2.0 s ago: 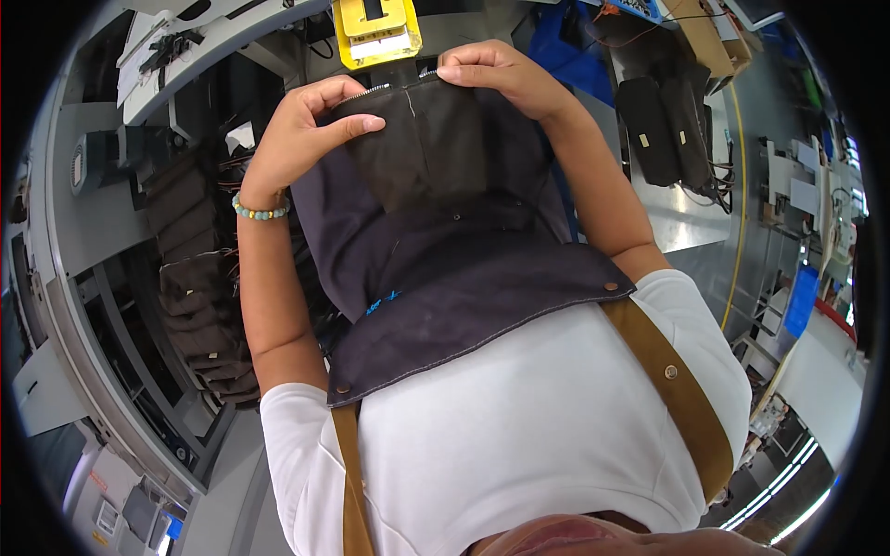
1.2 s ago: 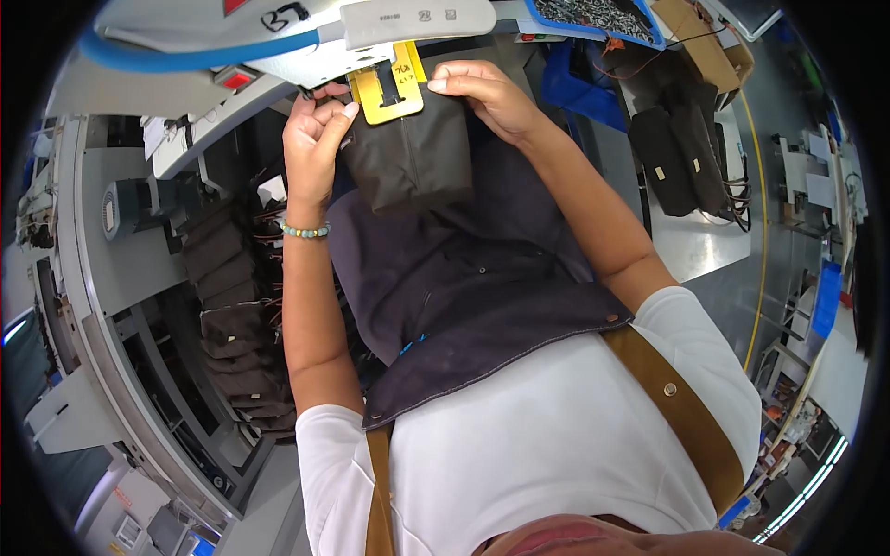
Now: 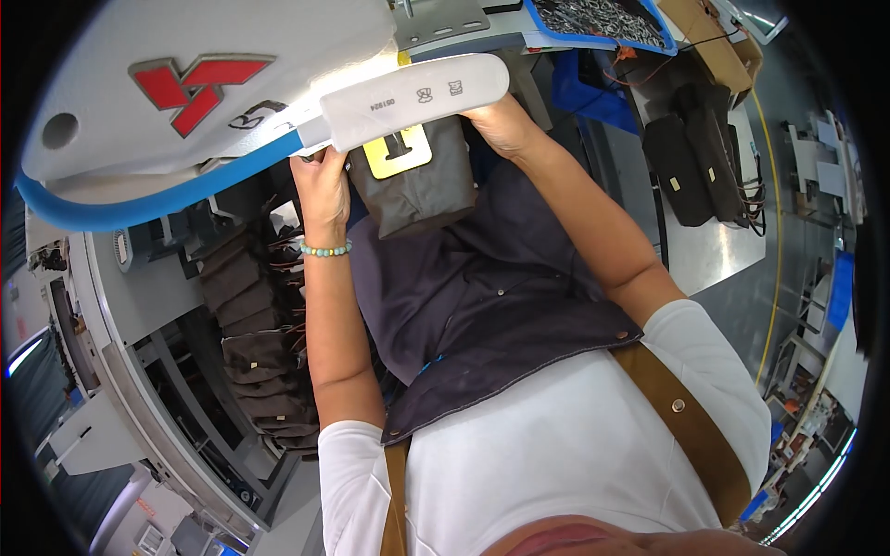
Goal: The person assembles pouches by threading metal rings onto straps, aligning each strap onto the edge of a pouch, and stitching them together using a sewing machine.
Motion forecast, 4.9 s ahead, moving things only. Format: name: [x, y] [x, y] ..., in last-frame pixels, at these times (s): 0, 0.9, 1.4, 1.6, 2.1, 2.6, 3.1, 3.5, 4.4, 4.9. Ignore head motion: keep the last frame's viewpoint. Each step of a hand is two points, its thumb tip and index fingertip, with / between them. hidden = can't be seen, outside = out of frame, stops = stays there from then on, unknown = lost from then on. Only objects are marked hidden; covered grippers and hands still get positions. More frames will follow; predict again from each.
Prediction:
left hand: [344, 134]/[320, 107] [347, 136]/[325, 108] [347, 136]/[329, 106] [345, 135]/[327, 106] [374, 148]/[345, 121] [342, 150]/[346, 131] [348, 131]/[345, 116] [351, 129]/[348, 116] [418, 185]/[351, 129] [432, 207]/[344, 145]
right hand: [441, 98]/[429, 77] [445, 109]/[441, 86] [438, 107]/[434, 85] [442, 107]/[437, 87] [451, 111]/[447, 89] [449, 110]/[444, 93] [443, 102]/[432, 89] [435, 101]/[423, 85] [436, 104]/[426, 88] [458, 122]/[446, 96]

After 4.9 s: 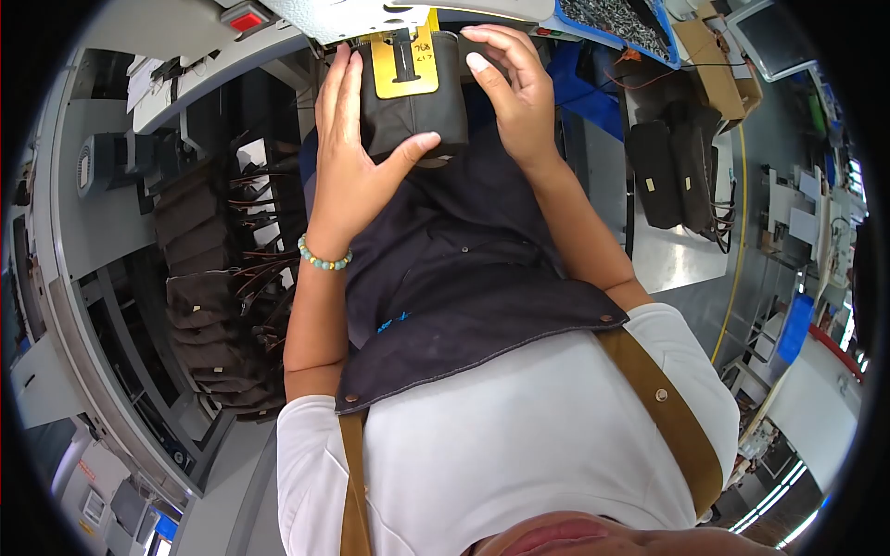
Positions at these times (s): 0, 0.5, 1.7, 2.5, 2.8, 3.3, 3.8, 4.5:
black fabric pouch: [413, 103] [412, 100] [417, 94] [420, 100] [419, 94] [404, 94] [424, 117] [449, 80]
left hand: [428, 134]/[354, 56] [408, 118]/[348, 50] [408, 108]/[357, 46] [414, 107]/[367, 46] [412, 107]/[365, 43] [347, 95]/[367, 79] [369, 183]/[388, 164] [361, 102]/[339, 94]
right hand: [473, 60]/[467, 35] [430, 98]/[448, 26] [465, 38]/[447, 23] [446, 45]/[438, 25] [444, 43]/[432, 29] [445, 63]/[424, 69] [445, 163]/[425, 163] [515, 52]/[472, 59]

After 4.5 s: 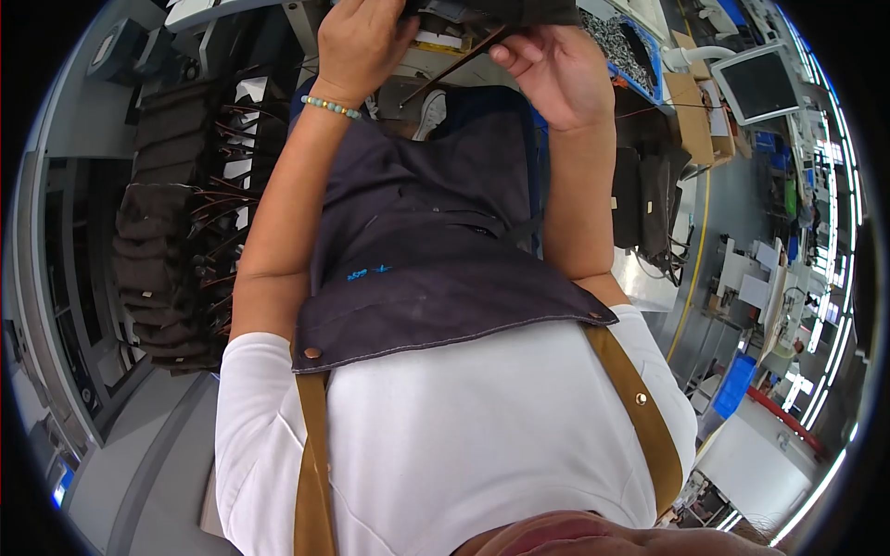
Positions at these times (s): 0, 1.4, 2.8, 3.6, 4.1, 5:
black fabric pouch: [487, 11] [433, 50] [517, 210] [400, 167] [387, 183] [374, 202]
left hand: [408, 15]/outside [375, 9]/[395, 10] [479, 194]/[488, 191] [424, 109]/[404, 110] [400, 124]/[405, 90] [401, 156]/[383, 145]
right hand: [540, 5]/outside [490, 23]/[475, 15] [459, 118]/[480, 132] [431, 136]/[428, 158] [379, 173]/[361, 180] [395, 189]/[385, 198]

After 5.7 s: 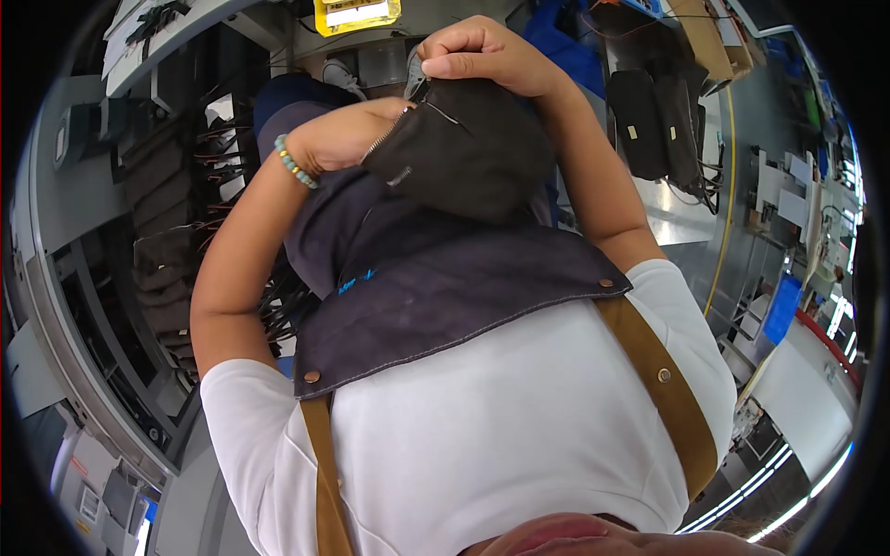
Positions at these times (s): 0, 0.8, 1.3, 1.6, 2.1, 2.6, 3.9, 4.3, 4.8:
black fabric pouch: [462, 150] [412, 146] [402, 152] [392, 127] [361, 82] [361, 28] stops
left hand: [415, 131]/[441, 133] [398, 118]/[386, 115] [393, 121]/[380, 112] [359, 111]/[350, 97] [319, 28]/[302, 18] outside stops
right hand: [427, 70]/[465, 76] [401, 78]/[418, 92] [399, 93]/[410, 105] [419, 67]/[437, 80] [401, 16]/[415, 32] outside outside outside outside

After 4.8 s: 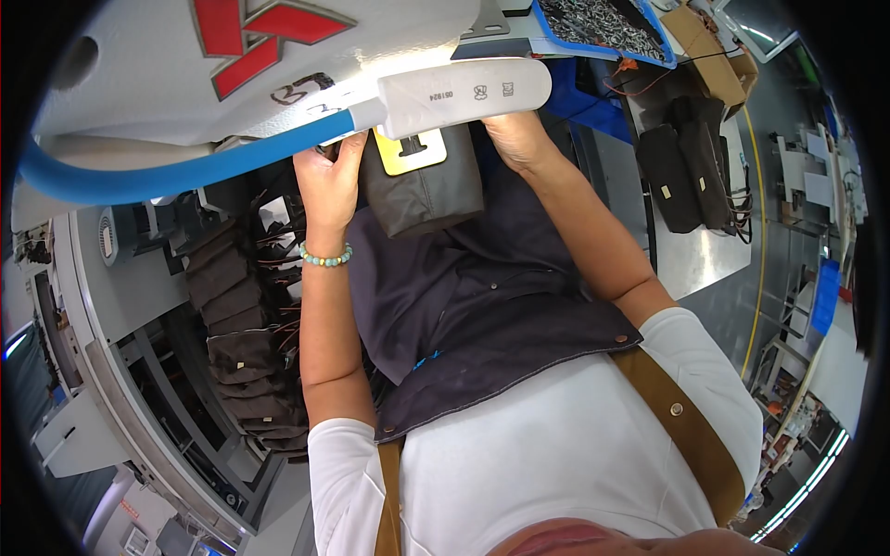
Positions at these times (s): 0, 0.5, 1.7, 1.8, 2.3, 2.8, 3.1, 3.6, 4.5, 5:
black fabric pouch: [423, 179] [421, 182] [421, 167] [420, 169] [425, 164] [424, 164] [419, 165] [431, 163] [422, 151] [438, 169]
left hand: [361, 126]/[336, 101] [357, 128]/[342, 115] [426, 219]/[337, 131] [433, 224]/[336, 136] [444, 198]/[360, 127] [437, 198]/[357, 126] [425, 207]/[348, 146] [458, 184]/[407, 129] [386, 160]/[401, 147] [409, 209]/[427, 196]
right hand: [460, 98]/[456, 75] [466, 102]/[461, 81] [475, 114]/[466, 88] [476, 119]/[465, 93] [445, 95]/[436, 99] [442, 95]/[436, 102] [469, 90]/[453, 85] unknown

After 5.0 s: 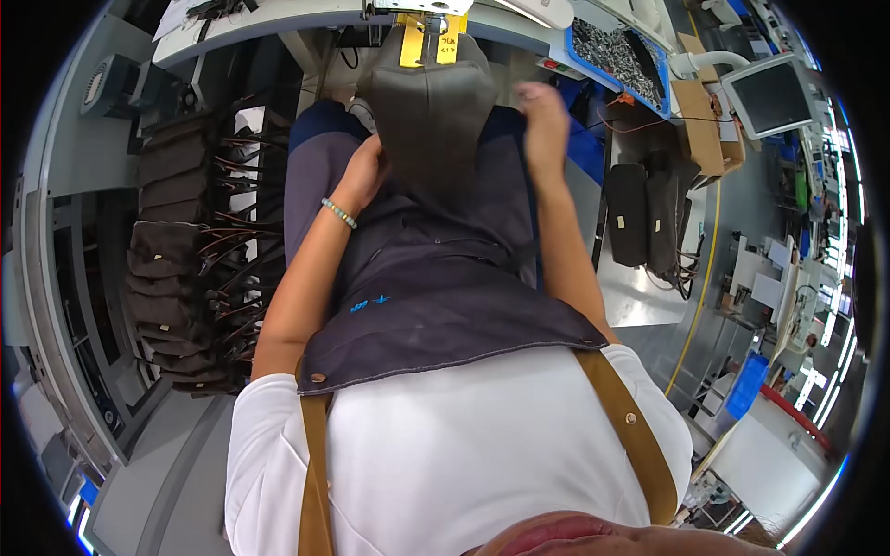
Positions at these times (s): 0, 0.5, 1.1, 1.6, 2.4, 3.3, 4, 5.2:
black fabric pouch: [428, 111] [484, 47] [502, 40] [422, 84] [456, 68] [452, 68] [434, 88] [436, 74]
left hand: [389, 133]/[409, 131] [389, 96]/[378, 75] [388, 61]/[377, 52] [306, 96]/[327, 77] [461, 111]/[453, 49] [461, 102]/[450, 44] [435, 95]/[406, 33] [437, 98]/[378, 17]
right hand: [533, 103]/[526, 91] [523, 69]/[456, 72] [543, 64]/[485, 53] [509, 108]/[494, 95] [466, 1]/outside [473, 17]/[471, 2] [467, 37]/[467, 24] [476, 33]/[491, 17]

